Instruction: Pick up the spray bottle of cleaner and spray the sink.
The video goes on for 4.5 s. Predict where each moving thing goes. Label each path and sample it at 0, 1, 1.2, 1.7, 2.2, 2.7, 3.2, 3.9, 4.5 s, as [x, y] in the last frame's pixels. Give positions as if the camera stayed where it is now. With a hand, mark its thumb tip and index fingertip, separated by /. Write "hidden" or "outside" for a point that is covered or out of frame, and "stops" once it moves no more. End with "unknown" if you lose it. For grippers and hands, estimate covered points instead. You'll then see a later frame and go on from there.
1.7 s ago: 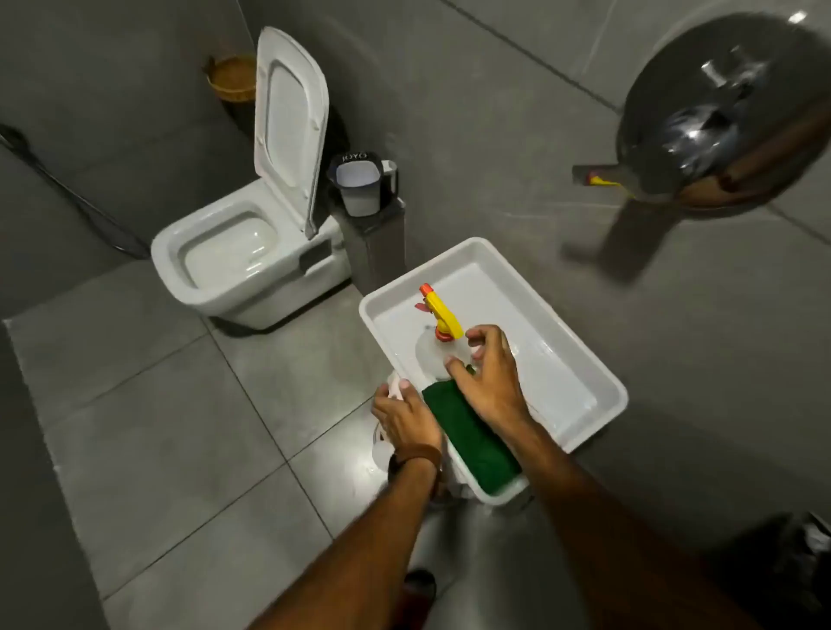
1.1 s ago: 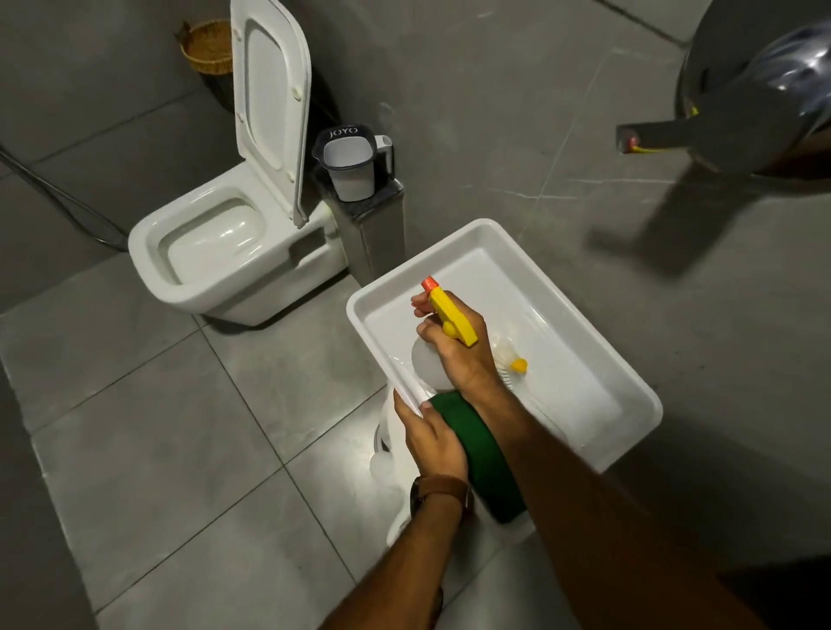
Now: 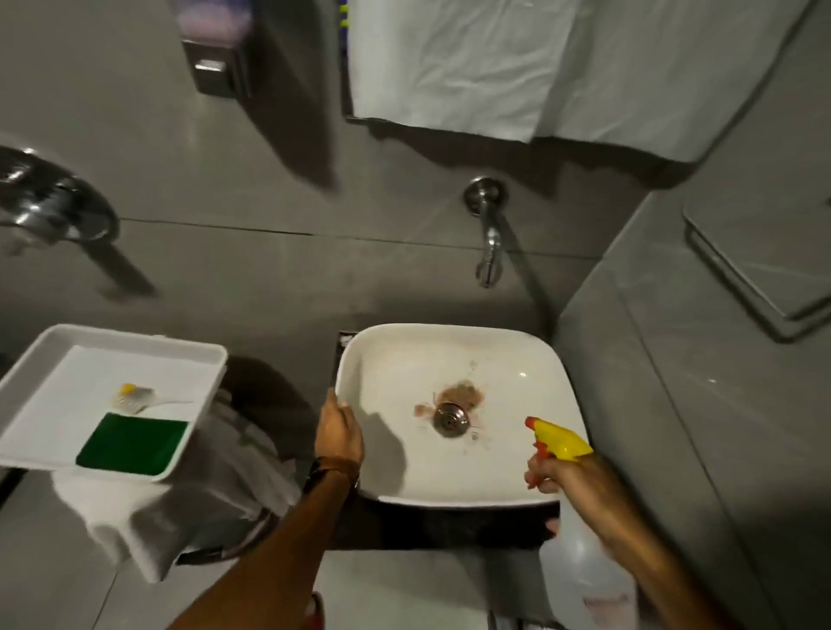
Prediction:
spray bottle with yellow trigger head: [579, 533] [528, 501] [514, 485] [499, 485] [493, 522] [542, 503] [597, 562] [517, 562] [542, 548]
right hand: [530, 466]/[521, 423] [526, 421]/[525, 403] [521, 406]/[522, 392] [494, 399]/[488, 396] [455, 433]/[457, 453] [520, 418]/[517, 409] [541, 466]/[536, 457] [486, 456]/[483, 462] [530, 448]/[530, 434]

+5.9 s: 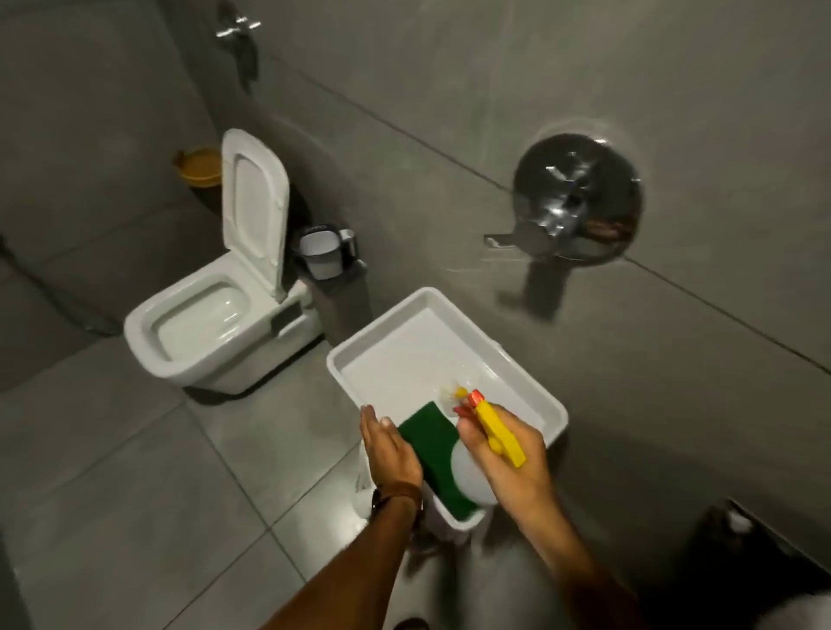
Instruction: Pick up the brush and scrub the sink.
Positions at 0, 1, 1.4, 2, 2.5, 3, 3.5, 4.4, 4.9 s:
spray bottle with yellow trigger head: [484, 455] [403, 390] stops
white and yellow scrub brush: [453, 399] [461, 404] [476, 405] [516, 470] [508, 455] [503, 442] [646, 515] outside outside
white plastic tray: [444, 396] [444, 396] [445, 401] [475, 432] [463, 409] [452, 399] [445, 390] stops
left hand: [382, 420]/[368, 408] [383, 418]/[368, 410] [406, 436]/[375, 424] [455, 535]/[419, 497] [448, 504]/[415, 476] [445, 482]/[406, 463] [578, 501]/[552, 466] outside outside
right hand: [461, 424]/[463, 406] [470, 429]/[482, 424] [499, 430]/[506, 433] [548, 516]/[553, 509] [526, 494]/[533, 503] [525, 475]/[534, 478] [691, 587]/[691, 584] outside outside

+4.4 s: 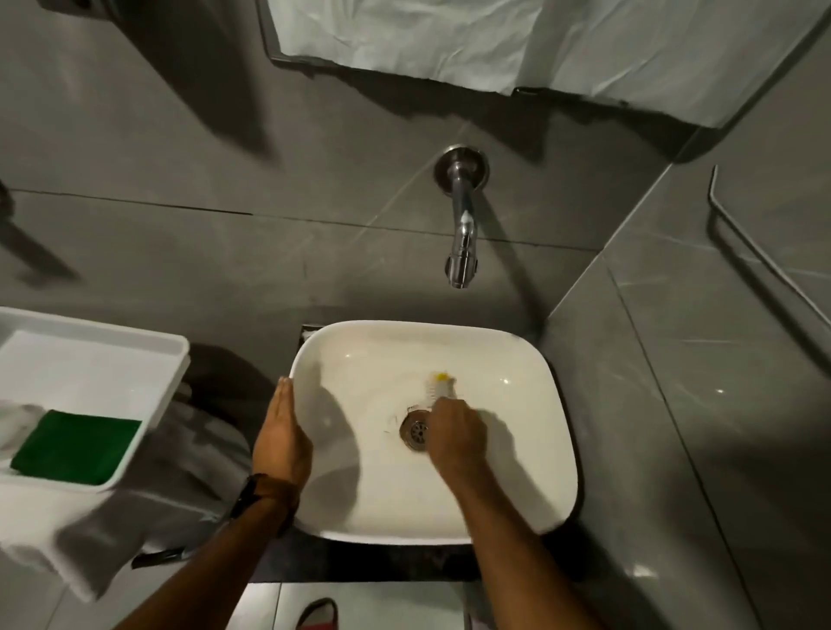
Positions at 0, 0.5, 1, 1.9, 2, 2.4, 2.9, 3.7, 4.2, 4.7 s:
white and yellow scrub brush: [441, 391] [456, 446] [369, 451] [484, 373] [457, 356] [487, 374] [323, 364] [395, 403] [438, 434] [411, 469]
left hand: [285, 434]/[281, 381] [292, 426]/[284, 380] [300, 410]/[285, 380] [301, 408]/[288, 380] [302, 407]/[288, 379] [302, 407]/[287, 378] [300, 402]/[287, 378] [305, 400]/[288, 378] [310, 405]/[288, 381] [305, 407]/[287, 379]
right hand: [444, 414]/[440, 415] [453, 480]/[449, 475] [383, 489]/[377, 486] [456, 413]/[478, 387] [438, 404]/[456, 369] [461, 409]/[480, 379] [320, 399]/[315, 379] [409, 438]/[407, 433] [450, 468]/[447, 455] [427, 511]/[421, 495]

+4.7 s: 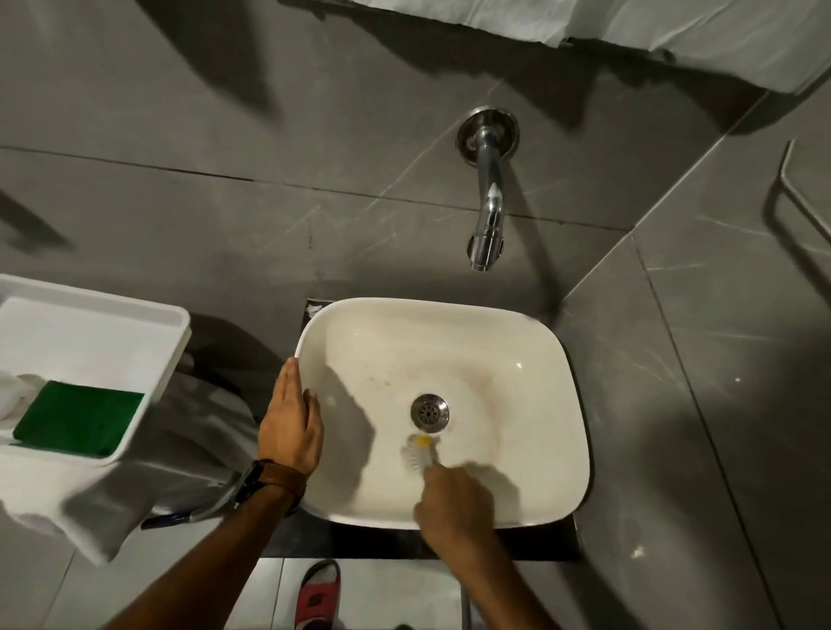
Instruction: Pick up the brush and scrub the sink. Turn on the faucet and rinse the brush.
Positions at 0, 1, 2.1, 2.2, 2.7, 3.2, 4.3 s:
white and yellow scrub brush: [421, 453] [403, 477] [413, 418] [434, 390] [481, 365] [479, 360] [486, 314]
left hand: [313, 389]/[293, 359] [312, 391]/[292, 359] [341, 368]/[339, 342] [379, 324]/[389, 313] [472, 244]/[472, 229] [468, 246]/[478, 245] [505, 245]/[481, 250]
right hand: [436, 496]/[430, 479] [430, 499]/[424, 488] [416, 448]/[403, 452] [442, 427]/[429, 419] [491, 394]/[485, 404] [499, 383]/[486, 390] [521, 329]/[505, 326]

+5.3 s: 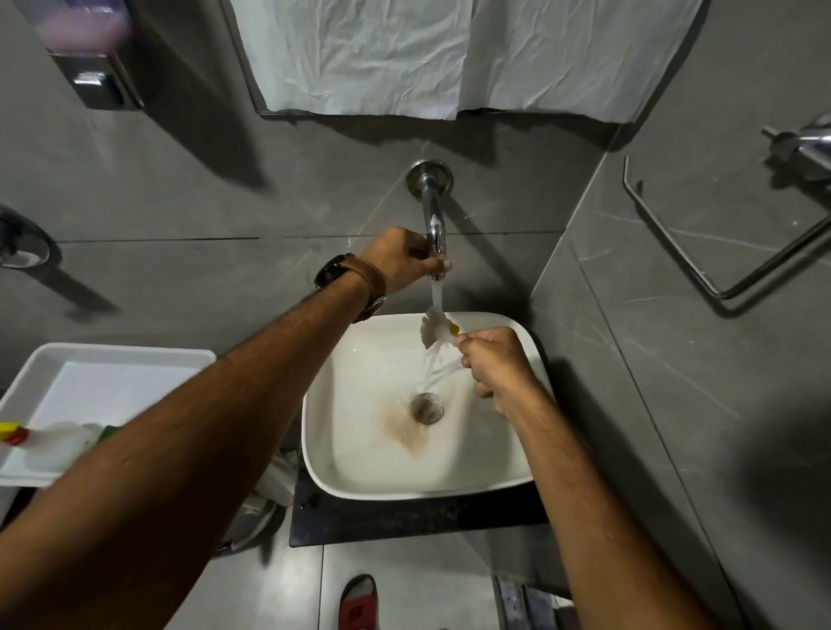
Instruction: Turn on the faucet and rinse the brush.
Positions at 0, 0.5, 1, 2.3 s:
white and yellow scrub brush: [439, 330] [459, 381] [436, 391] [107, 400]
left hand: [451, 262]/[439, 262] [459, 262]/[428, 258] [401, 273]/[386, 291] [67, 476]/[31, 488]
right hand: [465, 341]/[467, 353] [473, 390]/[476, 415] [443, 391]/[454, 409] [136, 414]/[136, 406]

